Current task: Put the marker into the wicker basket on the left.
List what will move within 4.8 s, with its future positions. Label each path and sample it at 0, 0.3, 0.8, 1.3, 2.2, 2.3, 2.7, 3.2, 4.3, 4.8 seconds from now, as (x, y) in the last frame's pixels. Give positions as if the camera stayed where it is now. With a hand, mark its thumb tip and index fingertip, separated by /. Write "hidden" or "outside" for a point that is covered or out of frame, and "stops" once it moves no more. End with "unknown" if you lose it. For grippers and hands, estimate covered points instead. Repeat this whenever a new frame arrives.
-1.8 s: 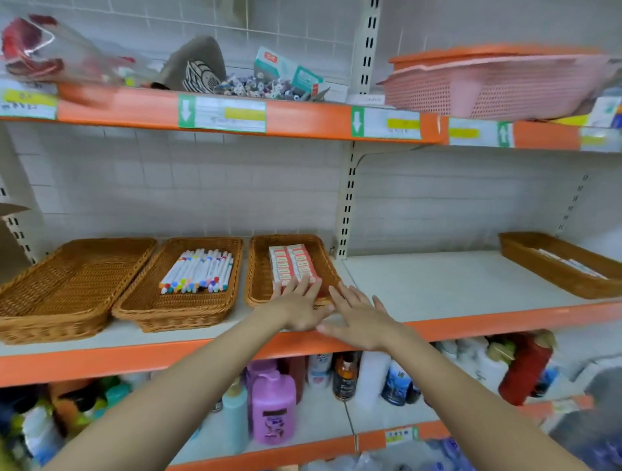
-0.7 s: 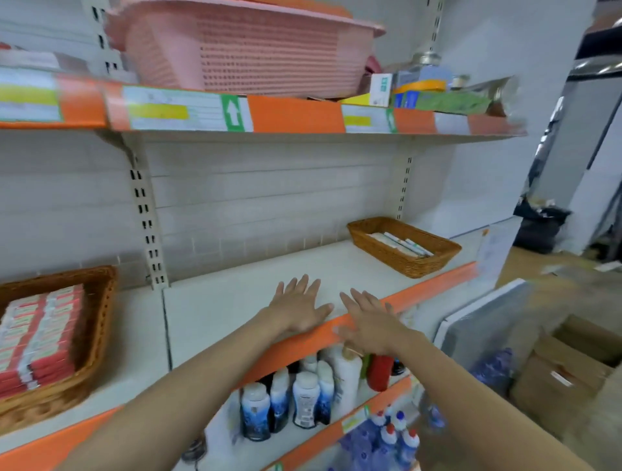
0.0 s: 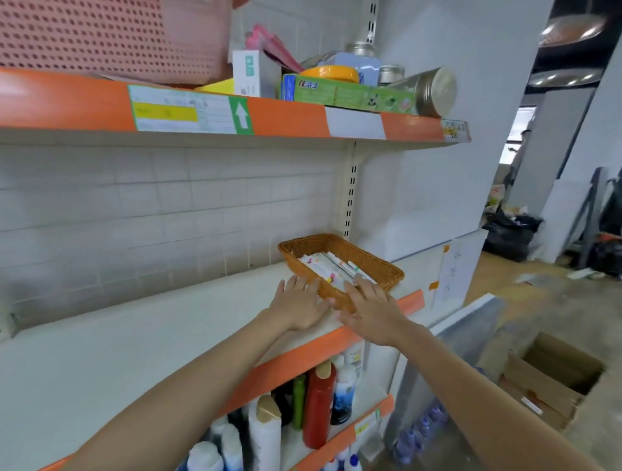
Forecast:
white marker with yellow band: hidden hidden hidden hidden (326, 250) (327, 243) (302, 249) (127, 338) outside outside
white marker with green band: hidden hidden hidden hidden (342, 257) (341, 257) (316, 247) (166, 329) outside outside
left hand: (332, 298)/(316, 274) (340, 270)/(325, 254) (329, 263)/(311, 253) (334, 261)/(311, 254) (327, 255)/(318, 253) (329, 249)/(322, 250) (301, 250)/(298, 261) (125, 344)/(115, 358) outside outside
right hand: (334, 310)/(342, 278) (345, 275)/(351, 253) (331, 269)/(334, 252) (347, 270)/(342, 261) (345, 255)/(336, 248) (343, 254)/(333, 248) (317, 249)/(317, 255) (174, 338)/(173, 332) outside outside

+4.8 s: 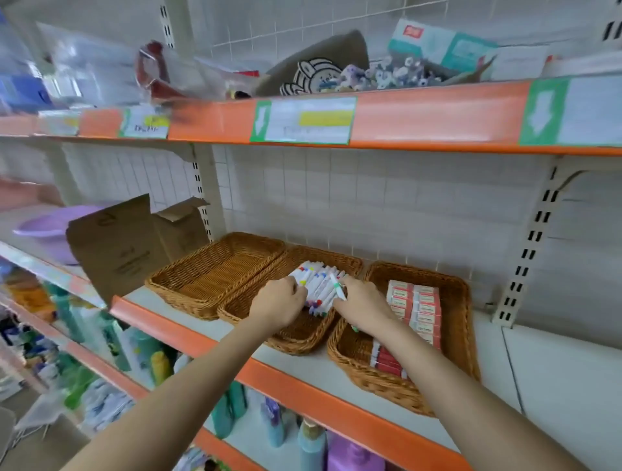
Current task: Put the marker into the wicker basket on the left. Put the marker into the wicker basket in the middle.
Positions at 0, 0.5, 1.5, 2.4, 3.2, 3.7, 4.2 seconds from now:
white marker with green band: (339, 290) (340, 276) hidden hidden hidden hidden hidden
left hand: (299, 285)/(294, 294) (306, 277)/(301, 276) (317, 267)/(322, 263) (445, 404)/(443, 348) outside outside unknown
right hand: (334, 295)/(334, 280) (333, 276)/(334, 267) (323, 279)/(330, 285) (427, 424)/(464, 373) outside outside unknown

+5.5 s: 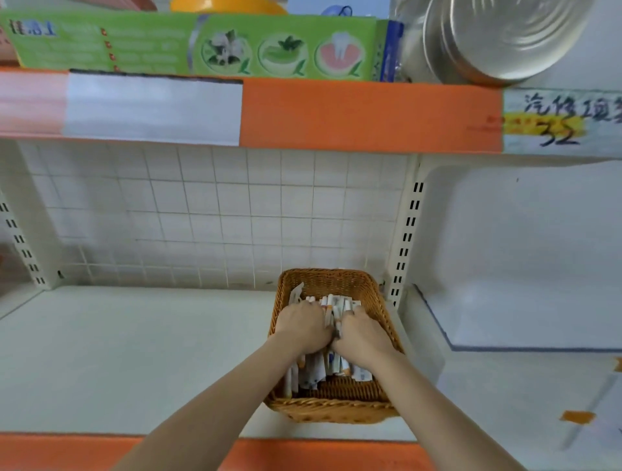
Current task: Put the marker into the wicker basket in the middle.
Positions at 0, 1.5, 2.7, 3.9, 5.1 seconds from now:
white marker with orange band: (347, 308) (24, 334) outside outside hidden
left hand: (329, 320)/(316, 311) outside outside outside outside
right hand: (337, 338)/(344, 323) (28, 345)/(44, 344) outside outside outside

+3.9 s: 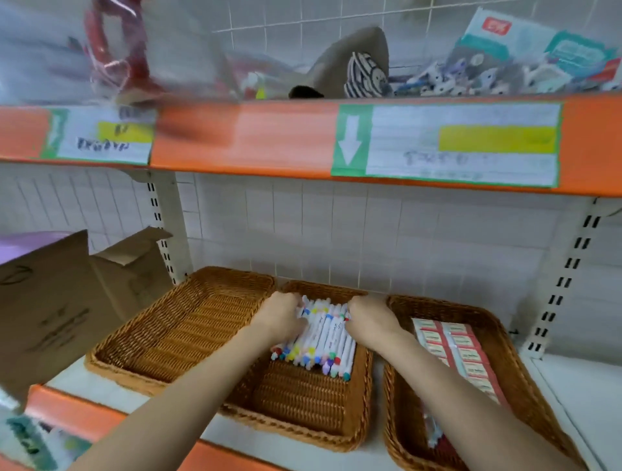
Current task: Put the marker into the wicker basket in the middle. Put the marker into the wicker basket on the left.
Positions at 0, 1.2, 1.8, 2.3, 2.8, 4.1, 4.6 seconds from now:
left hand: (303, 317)/(301, 301) (405, 415)/(390, 358) outside/(577, 405) outside outside outside outside
right hand: (356, 317)/(355, 323) (388, 448)/(411, 375) outside/(619, 447) outside outside outside outside

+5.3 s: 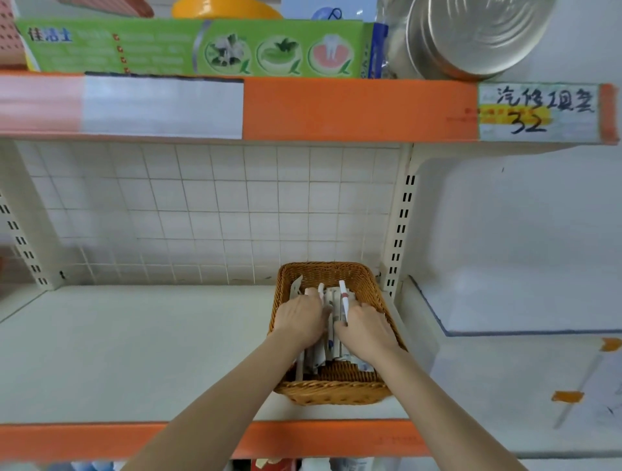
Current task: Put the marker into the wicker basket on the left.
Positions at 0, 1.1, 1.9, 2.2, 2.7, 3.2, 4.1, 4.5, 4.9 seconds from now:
white marker with light brown band: (321, 295) (86, 332) outside outside outside outside hidden hidden hidden
white marker with dark band: (344, 298) (110, 329) outside outside outside outside hidden hidden hidden
left hand: (328, 298)/(314, 296) (65, 336)/(78, 337) outside outside outside outside outside outside outside
right hand: (339, 314)/(345, 304) (105, 343)/(122, 329) outside outside outside outside outside outside outside

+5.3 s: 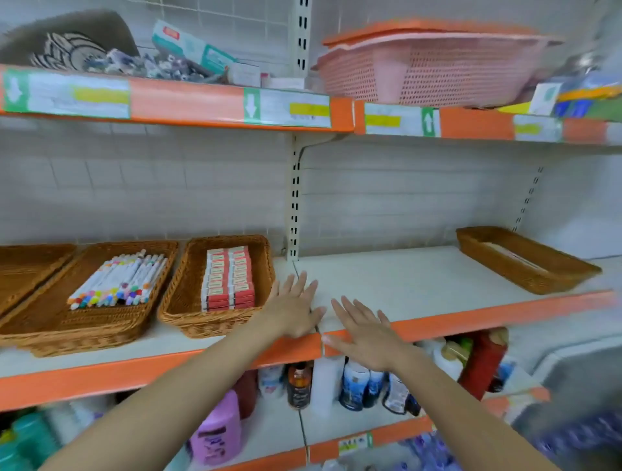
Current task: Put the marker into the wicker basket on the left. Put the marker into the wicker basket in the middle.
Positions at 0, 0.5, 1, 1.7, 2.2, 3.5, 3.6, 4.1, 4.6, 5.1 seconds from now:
white marker with dark red band: hidden hidden hidden hidden hidden hidden hidden (488, 235) (509, 232) (442, 253)
white marker with orange band: hidden hidden hidden hidden hidden (499, 241) (501, 241) (504, 241) (510, 234) (454, 252)
left hand: (323, 306)/(316, 278) (418, 286)/(408, 266) (517, 281)/(500, 262) (531, 254)/(508, 241) (516, 249)/(493, 240) (503, 249)/(485, 243) (502, 248)/(487, 242) (501, 243)/(491, 238) (512, 233)/(503, 237) (444, 256)/(432, 258)
right hand: (323, 336)/(331, 298) (421, 300)/(426, 276) (525, 295)/(523, 275) (549, 272)/(538, 250) (532, 253)/(515, 242) (506, 251)/(494, 248) (507, 251)/(496, 249) (510, 244)/(503, 238) (515, 233)/(506, 236) (465, 255)/(451, 253)

